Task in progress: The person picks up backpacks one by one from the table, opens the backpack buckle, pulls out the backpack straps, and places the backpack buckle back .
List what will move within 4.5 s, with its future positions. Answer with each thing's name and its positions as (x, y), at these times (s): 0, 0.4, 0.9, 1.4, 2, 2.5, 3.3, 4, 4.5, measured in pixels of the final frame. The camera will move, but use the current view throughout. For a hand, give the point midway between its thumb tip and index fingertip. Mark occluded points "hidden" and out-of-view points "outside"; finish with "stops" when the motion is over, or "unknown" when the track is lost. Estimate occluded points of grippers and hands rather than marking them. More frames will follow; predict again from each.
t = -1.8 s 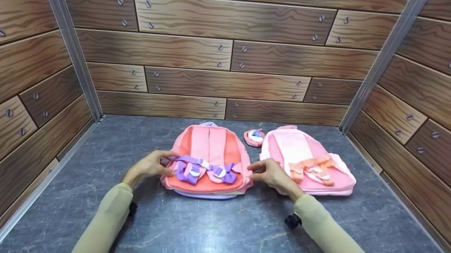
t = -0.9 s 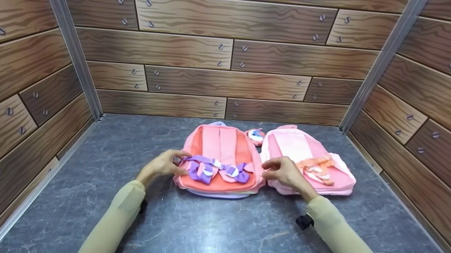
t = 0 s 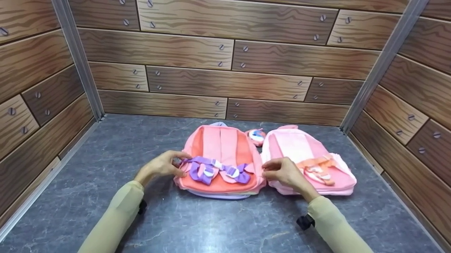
left hand: (197, 169) (196, 162) (206, 155) (221, 160) (217, 165) (219, 166) (224, 166) stops
right hand: (267, 173) (262, 168) (242, 166) (230, 165) (227, 168) stops

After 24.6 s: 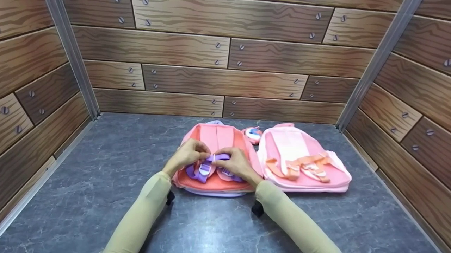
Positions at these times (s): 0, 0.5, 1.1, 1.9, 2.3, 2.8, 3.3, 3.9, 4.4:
right hand: (221, 161) (220, 161) (220, 161) (223, 160) (225, 158) (232, 152) (240, 148) (235, 153) (224, 160)

